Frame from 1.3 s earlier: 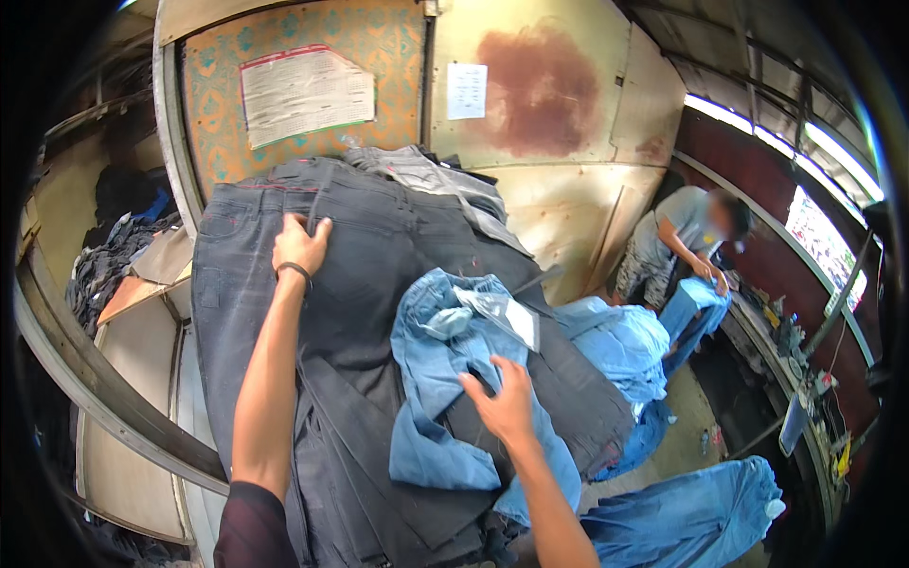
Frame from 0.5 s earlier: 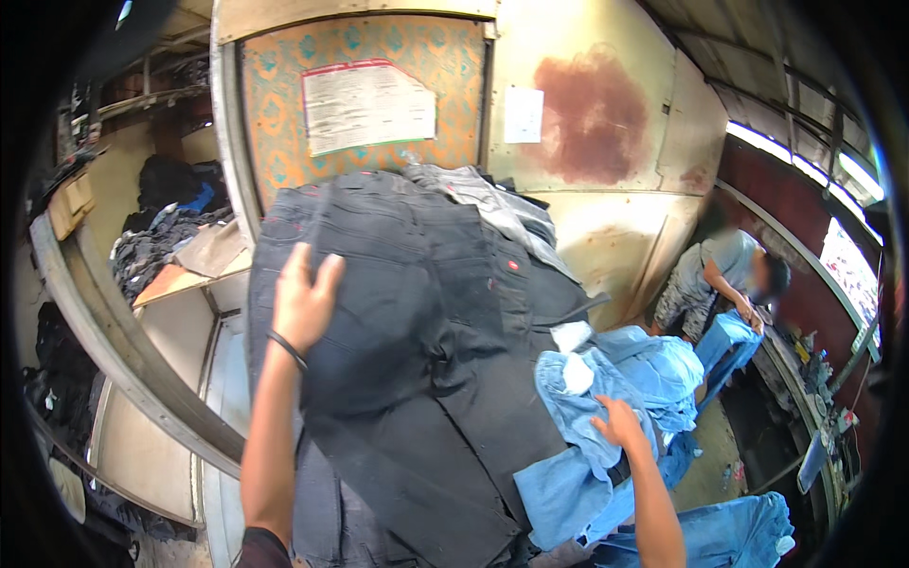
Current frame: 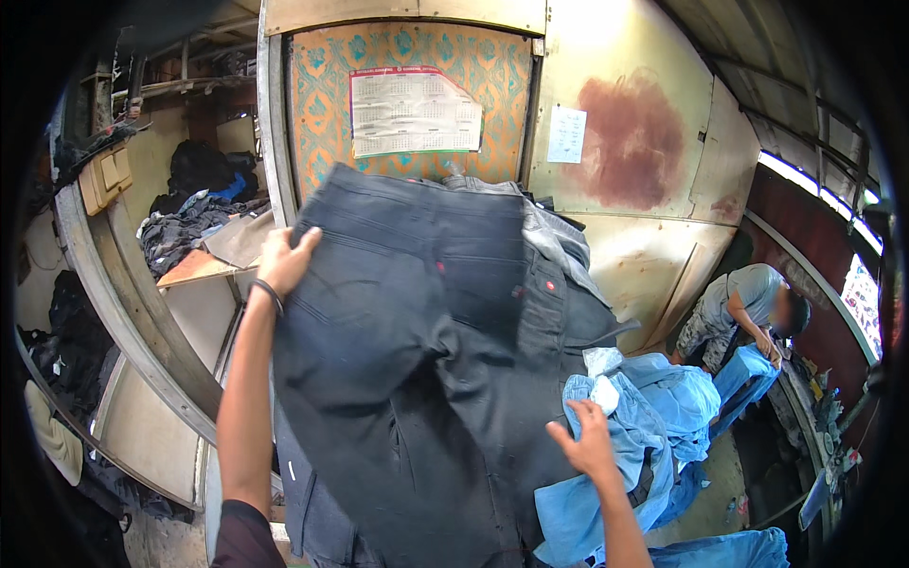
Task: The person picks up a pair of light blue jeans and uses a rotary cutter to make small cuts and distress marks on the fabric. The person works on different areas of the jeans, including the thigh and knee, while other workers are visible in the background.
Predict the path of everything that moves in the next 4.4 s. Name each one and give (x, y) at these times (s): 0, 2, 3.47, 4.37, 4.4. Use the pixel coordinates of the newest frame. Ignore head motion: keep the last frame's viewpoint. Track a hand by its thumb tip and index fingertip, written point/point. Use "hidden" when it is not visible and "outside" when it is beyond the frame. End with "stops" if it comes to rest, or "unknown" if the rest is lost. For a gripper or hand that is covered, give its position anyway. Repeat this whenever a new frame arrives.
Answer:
dark gray jeans: (405, 319) outside hidden hidden hidden
left hand: (319, 232)/(312, 243) outside unknown
right hand: (549, 432)/(571, 404) outside unknown

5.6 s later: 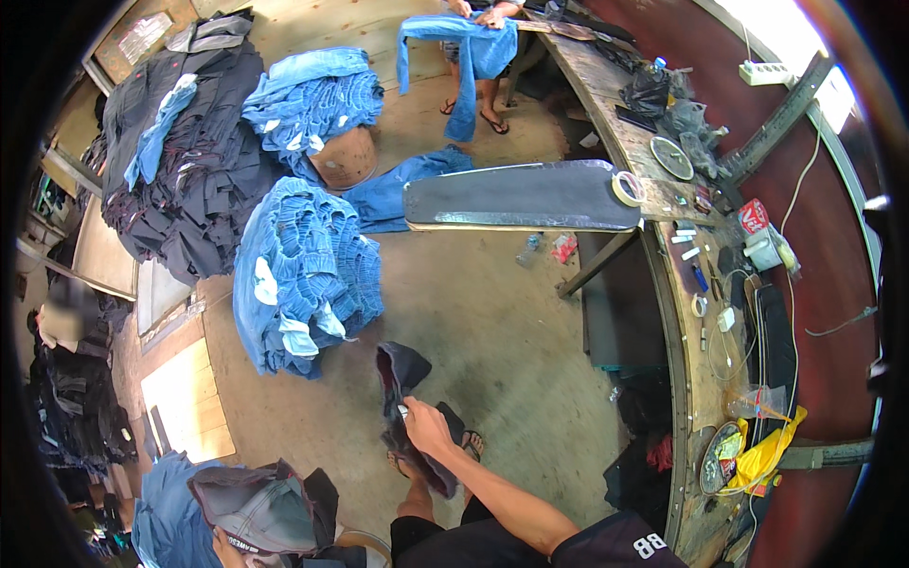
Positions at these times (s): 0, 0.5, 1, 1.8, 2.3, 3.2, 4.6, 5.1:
dark gray jeans: (415, 419) (505, 392) (529, 381) stops
dark gray jeans: (263, 508) (271, 508) (322, 479) (412, 404) (431, 403) stops
left hand: (212, 525)/(218, 522) (223, 524)/(226, 520) (265, 508)/(258, 495) (490, 470)/(472, 451) (387, 551)/(392, 553) outside (263, 450)/(265, 450) (268, 268)/(266, 230)
right hand: (411, 412)/(406, 401) (582, 408)/(588, 388) (499, 468)/(505, 456) (533, 498)/(538, 492) (534, 497)/(538, 491) (568, 485)/(568, 479) (386, 487)/(393, 487) (347, 470)/(355, 475)

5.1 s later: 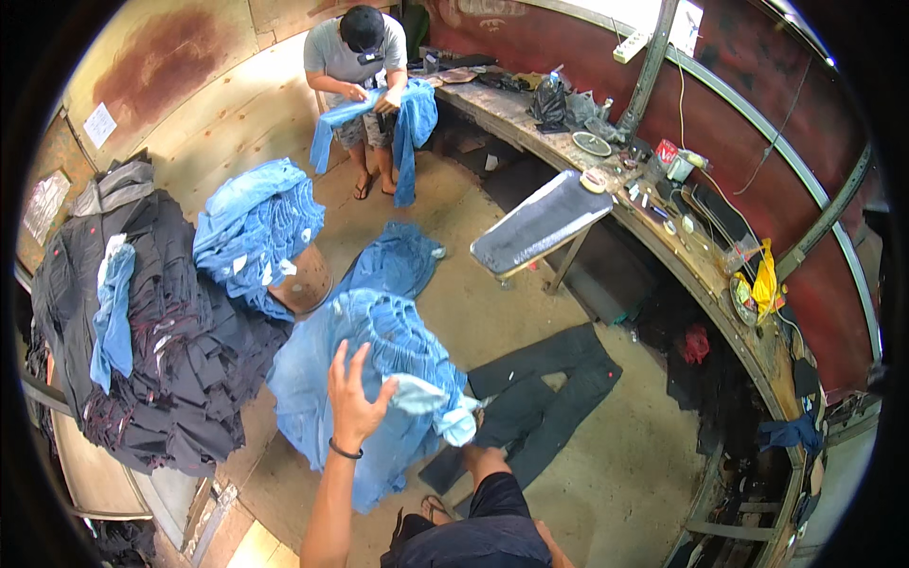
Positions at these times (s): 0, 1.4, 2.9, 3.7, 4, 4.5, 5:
roll of masking tape: (594, 180) (594, 180) (594, 187) (632, 170) (642, 183) (645, 191) (649, 183)
left hand: (393, 382)/(364, 349) (356, 364)/(374, 340) (578, 208)/(587, 202) (617, 182)/(622, 181) (628, 194)/(632, 195) (633, 199)/(634, 202) (637, 199)/(644, 196)
right hand: (520, 523)/(524, 523) (543, 426)/(553, 439) (512, 217)/(531, 237) (512, 305)/(515, 331) (538, 284)/(546, 307) (521, 267)/(524, 285) (496, 280)/(503, 299)

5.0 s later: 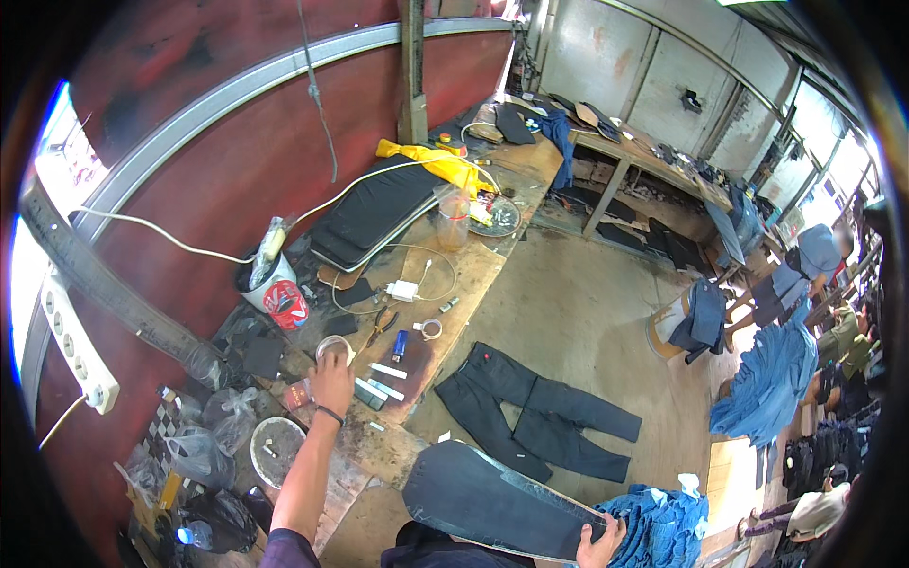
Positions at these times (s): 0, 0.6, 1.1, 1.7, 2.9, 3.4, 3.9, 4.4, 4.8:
light blue elastic-waist jeans: (665, 525) (665, 525) (665, 525) (691, 542) (634, 555) (519, 521) (498, 508) (493, 502) (493, 503)
left hand: (350, 369)/(343, 357) (437, 336)/(433, 316) (416, 311)/(402, 298) (571, 529)/(578, 516) outside (438, 522)/(416, 520) (456, 467)/(438, 460) (386, 405)/(383, 397) (405, 391)/(406, 383)
right hand: (586, 531)/(608, 516) outside/(596, 567) outside (676, 547)/(690, 540) (573, 503)/(574, 511) (562, 492)/(566, 498) (550, 477)/(558, 478) stops

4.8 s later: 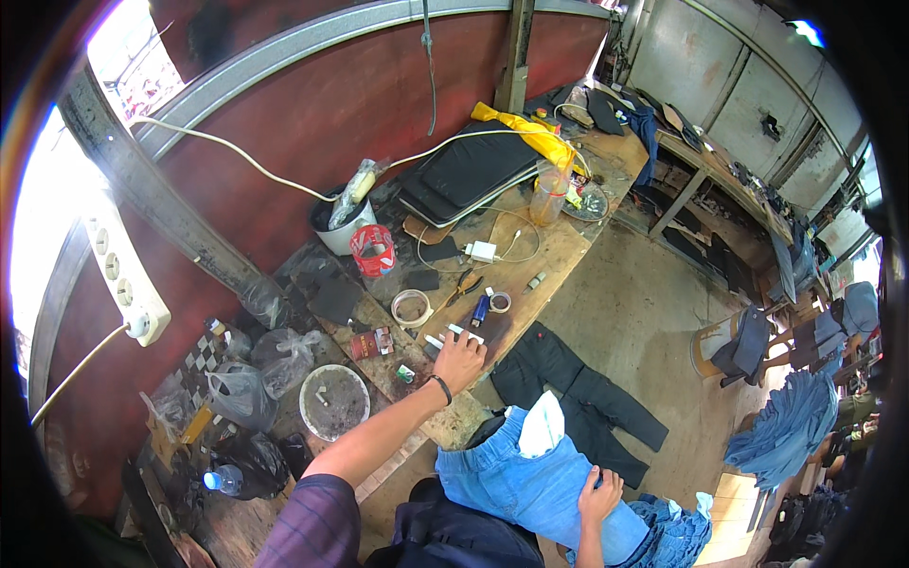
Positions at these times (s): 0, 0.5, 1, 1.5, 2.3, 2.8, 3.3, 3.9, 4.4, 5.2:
white-wrapped cutter blade: (457, 345) (517, 394) (491, 449) (459, 358) (660, 452) (690, 494) (699, 551) outside (704, 564) outside
gray cutter handle: (432, 351) (432, 351) (432, 351) (442, 355) (560, 465) (642, 508) (678, 559) outside outside outside
left hand: (473, 357)/(475, 349) (508, 425)/(514, 408) (441, 483)/(431, 466) (394, 492)/(394, 488) (557, 475)/(558, 443) (614, 514)/(632, 488) (651, 558)/(669, 542) outside/(675, 555) (666, 567)/(682, 551) outside
right hand: (597, 469)/(599, 475) (546, 443)/(529, 444) (506, 434)/(492, 439) (453, 366)/(466, 354) (665, 445)/(649, 425) (673, 490)/(658, 483) (692, 541)/(677, 549) (690, 565)/(683, 567) stops

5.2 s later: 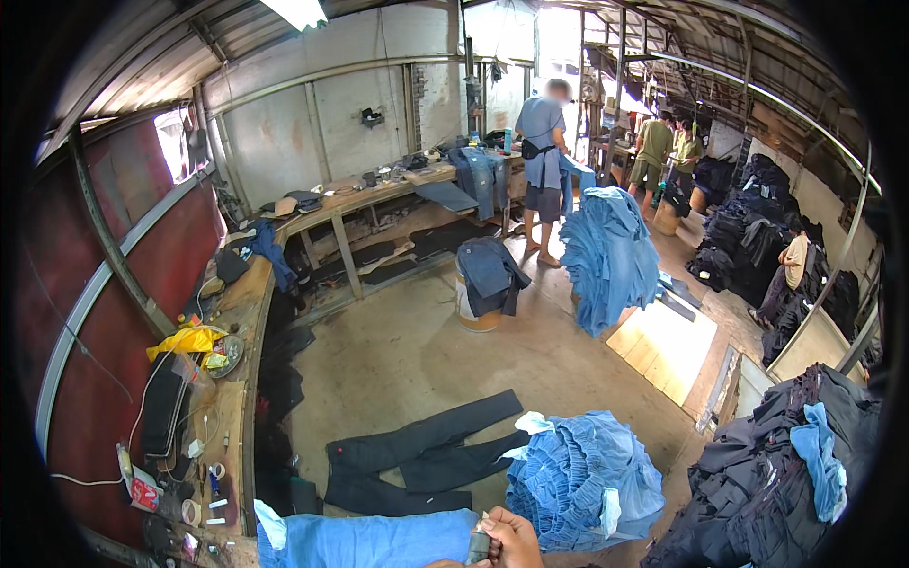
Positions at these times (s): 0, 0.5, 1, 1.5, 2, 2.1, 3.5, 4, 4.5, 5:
light blue elastic-waist jeans: (366, 541) (366, 541) (366, 541) (372, 560) (373, 557) (370, 555) (371, 554) (373, 534) (374, 525) (375, 544)
white-wrapped cutter blade: (484, 517) (467, 528) (425, 533) (475, 523) (475, 517) (463, 511) (468, 510) hidden hidden hidden
gray cutter handle: (479, 545) (462, 565) (421, 560) (475, 536) (476, 529) (465, 523) (470, 524) (497, 500) (497, 490) (506, 508)
left hand: outside/(487, 561) outside/(472, 565) outside/(424, 560) (331, 559)/(322, 529) (310, 549)/(298, 521) (306, 543)/(296, 517) (309, 537)/(298, 514) (314, 509)/(304, 505) (318, 502)/(309, 500) (314, 510)/(306, 511)
right hand: (479, 520)/(480, 527) (467, 528)/(470, 536) (437, 545)/(430, 552) (468, 530)/(477, 528) (465, 523)/(476, 515) (457, 519)/(469, 510) (462, 517)/(471, 512) (481, 496)/(496, 486) (475, 489)/(495, 476) (487, 505)/(503, 497)

